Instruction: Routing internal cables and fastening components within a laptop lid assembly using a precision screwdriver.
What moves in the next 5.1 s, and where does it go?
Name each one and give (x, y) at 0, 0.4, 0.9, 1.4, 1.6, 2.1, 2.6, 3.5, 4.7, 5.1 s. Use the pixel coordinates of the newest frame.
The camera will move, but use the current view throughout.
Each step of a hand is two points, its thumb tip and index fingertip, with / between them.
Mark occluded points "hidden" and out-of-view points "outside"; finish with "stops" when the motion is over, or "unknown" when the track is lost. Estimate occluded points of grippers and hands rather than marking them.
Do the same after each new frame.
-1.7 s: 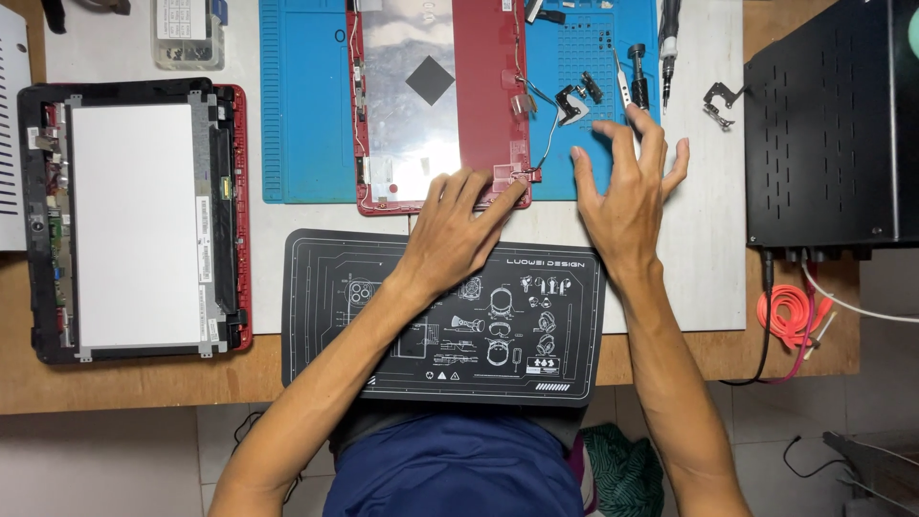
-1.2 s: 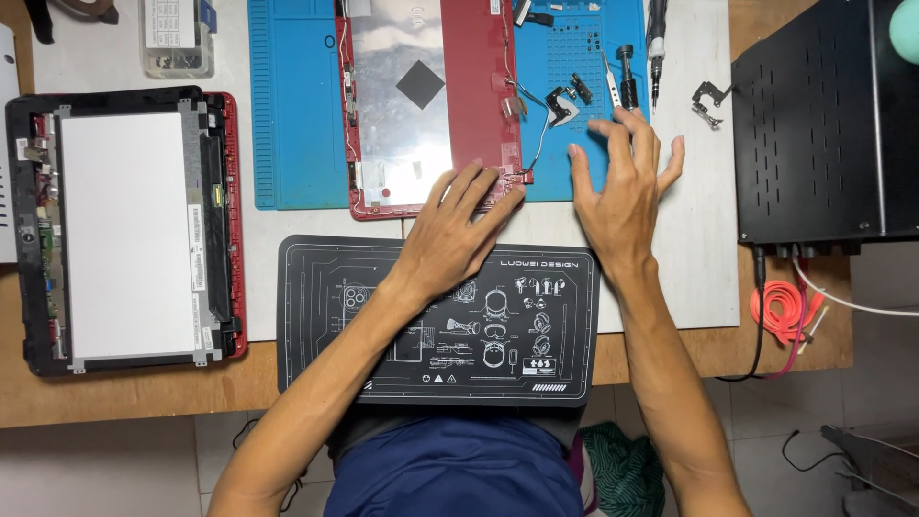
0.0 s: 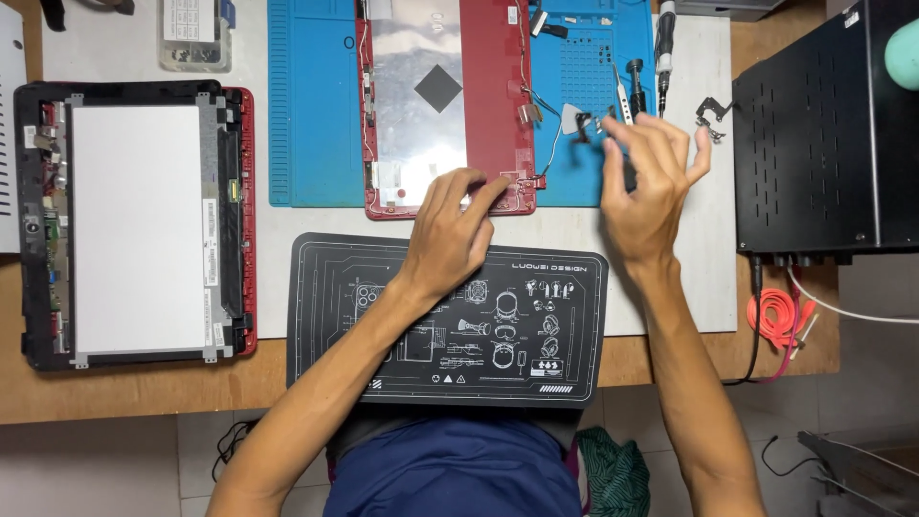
black metal laptop hinge: (593, 124) (536, 190) stops
black precision screwdriver with silver cap: (638, 89) (638, 89) (638, 89) (638, 89) (638, 89) (638, 89) (638, 89) (708, 55) (638, 75) (627, 122)
left hand: (481, 209)/(506, 184) (504, 223)/(530, 205) (504, 229)/(529, 204) (501, 230)/(529, 201) (503, 231)/(529, 200) (503, 232)/(528, 206) (501, 237)/(531, 207) (485, 230)/(521, 189) (493, 230)/(528, 193) (513, 225)/(524, 193)
right hand: (607, 142)/(604, 125) (547, 213)/(543, 200) (550, 210)/(544, 200) (548, 208)/(542, 201) (548, 209)/(544, 204) (548, 209)/(543, 203) (595, 178)/(594, 164) (687, 67)/(707, 41) (629, 78)/(638, 63) (625, 127)/(635, 103)

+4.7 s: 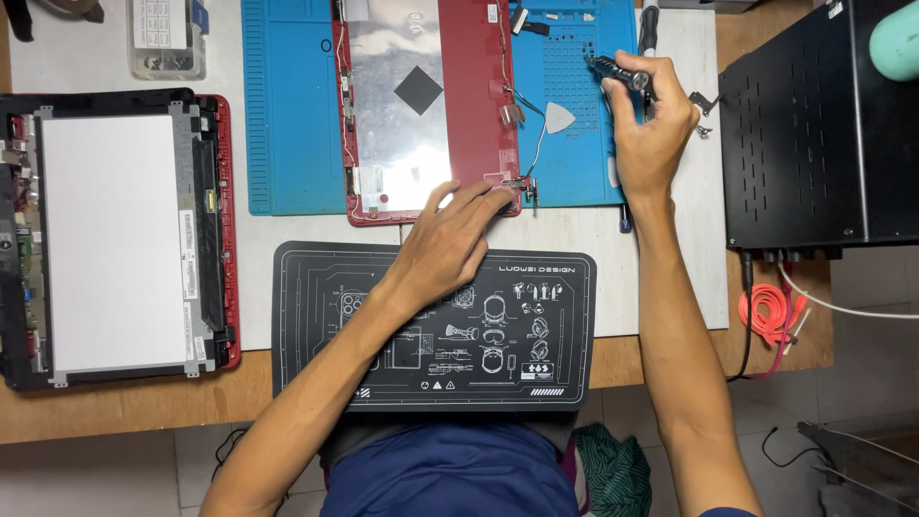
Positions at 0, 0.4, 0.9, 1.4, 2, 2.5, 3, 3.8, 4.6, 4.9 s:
black precision screwdriver with silver cap: (617, 73) (608, 122) (545, 178) (544, 180) (548, 185) (545, 192) (541, 195) (540, 193) (546, 192) (568, 178)
left hand: (478, 234)/(511, 196) (498, 229)/(508, 196) (502, 223)/(505, 197) (501, 224)/(506, 209) (507, 228)/(498, 222) (504, 229)/(499, 224) (501, 229)/(500, 223) stops
right hand: (610, 76)/(618, 61) (606, 127)/(617, 102) (544, 187)/(551, 162) (541, 187)/(549, 163) (544, 194)/(550, 172) (536, 204)/(538, 182) (531, 207)/(533, 185) (533, 205)/(535, 183) (535, 202)/(540, 181) (556, 187)/(563, 167)

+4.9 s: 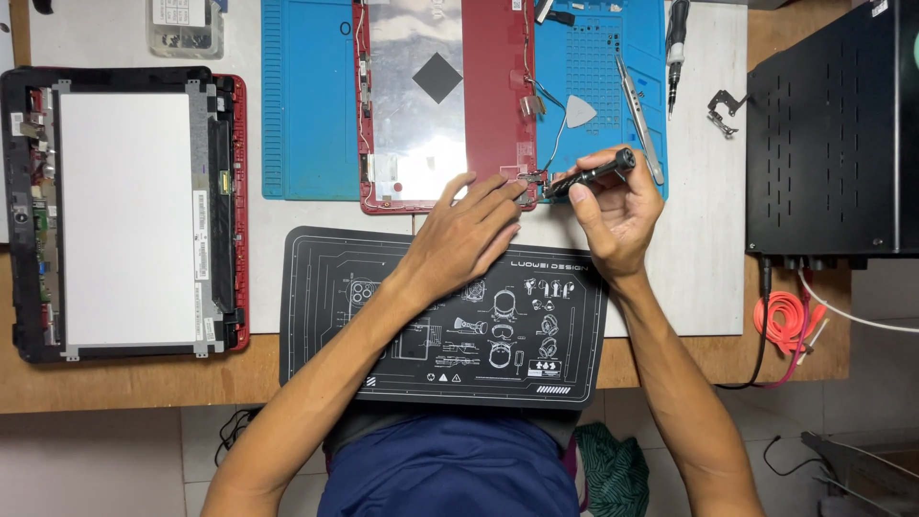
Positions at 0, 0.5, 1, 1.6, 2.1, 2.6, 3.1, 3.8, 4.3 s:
black precision screwdriver with silver cap: (589, 175) (585, 167) (587, 163) (580, 160) (564, 168) (557, 169) (561, 165) (560, 166) (563, 158)
right hand: (575, 184)/(583, 164) (573, 177)/(586, 154) (577, 171)/(596, 146) (575, 170)/(627, 147) (557, 181)/(592, 158) (546, 184)/(579, 163) (543, 179)/(584, 151) (541, 181)/(583, 160) (554, 170)/(591, 141)

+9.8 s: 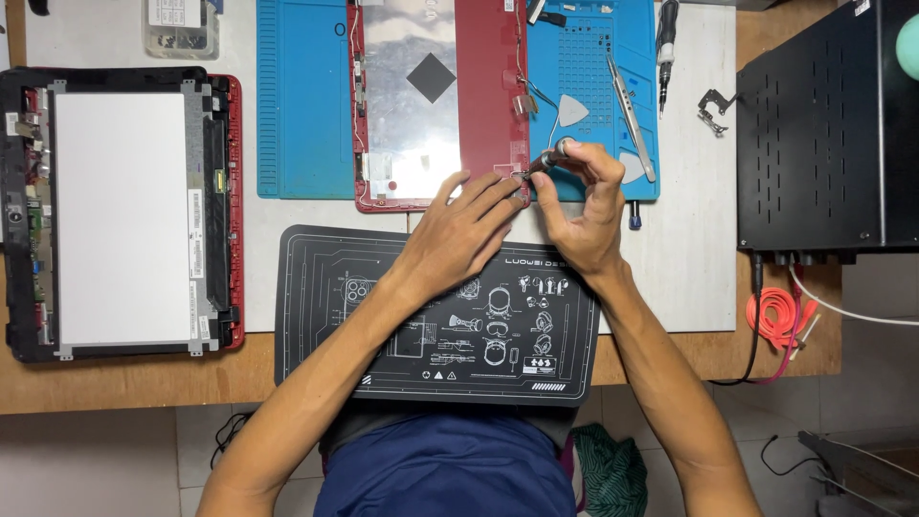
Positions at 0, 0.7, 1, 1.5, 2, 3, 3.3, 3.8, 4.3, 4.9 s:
black precision screwdriver with silver cap: (550, 158) (552, 157) (552, 159) (553, 157) (551, 157) (551, 159) (552, 159) (557, 166) (551, 189) (643, 129)
right hand: (539, 175)/(573, 146) (540, 172)/(575, 145) (538, 173)/(574, 147) (539, 171)/(573, 142) (540, 169)/(571, 139) (538, 172)/(573, 145) (537, 171)/(573, 147) (530, 173)/(576, 134) (519, 189)/(551, 180) (634, 118)/(646, 107)

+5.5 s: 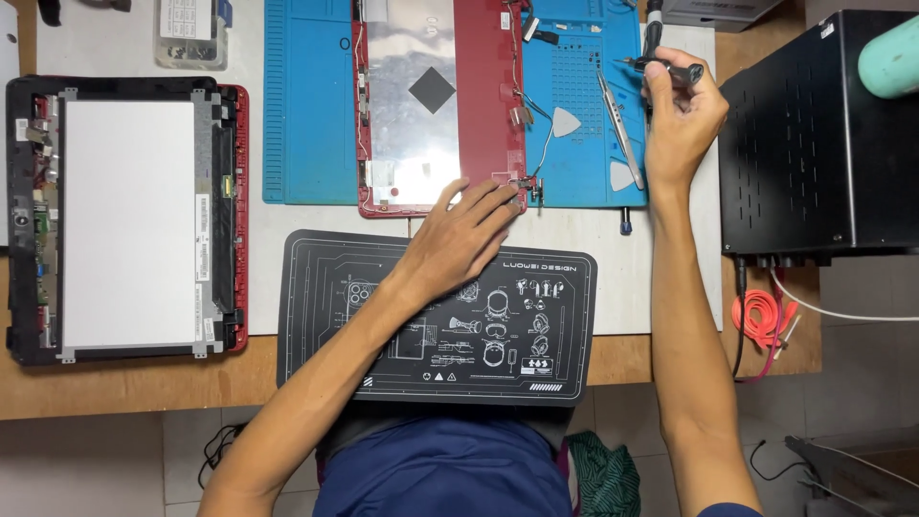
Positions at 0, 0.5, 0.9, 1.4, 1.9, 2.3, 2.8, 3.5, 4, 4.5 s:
black precision screwdriver with silver cap: (665, 70) (650, 75) (622, 140) (555, 178) (551, 184) (550, 185) (550, 187) (566, 174) (537, 191) (520, 196)
left hand: (506, 231)/(521, 205) (507, 232)/(519, 209) (490, 205)/(496, 189) (489, 202)/(490, 185) (486, 202)/(487, 197) (487, 203)/(487, 200) (487, 204)/(487, 202) (500, 210)/(493, 180) (494, 213)/(496, 177) (493, 213)/(496, 178)
right hand: (655, 63)/(655, 51) (642, 69)/(644, 56) (627, 134)/(610, 124) (563, 176)/(546, 167) (554, 184)/(540, 171) (549, 186)/(536, 174) (551, 187)/(538, 176) (552, 183)/(566, 140) (523, 205)/(556, 179) (507, 207)/(531, 187)

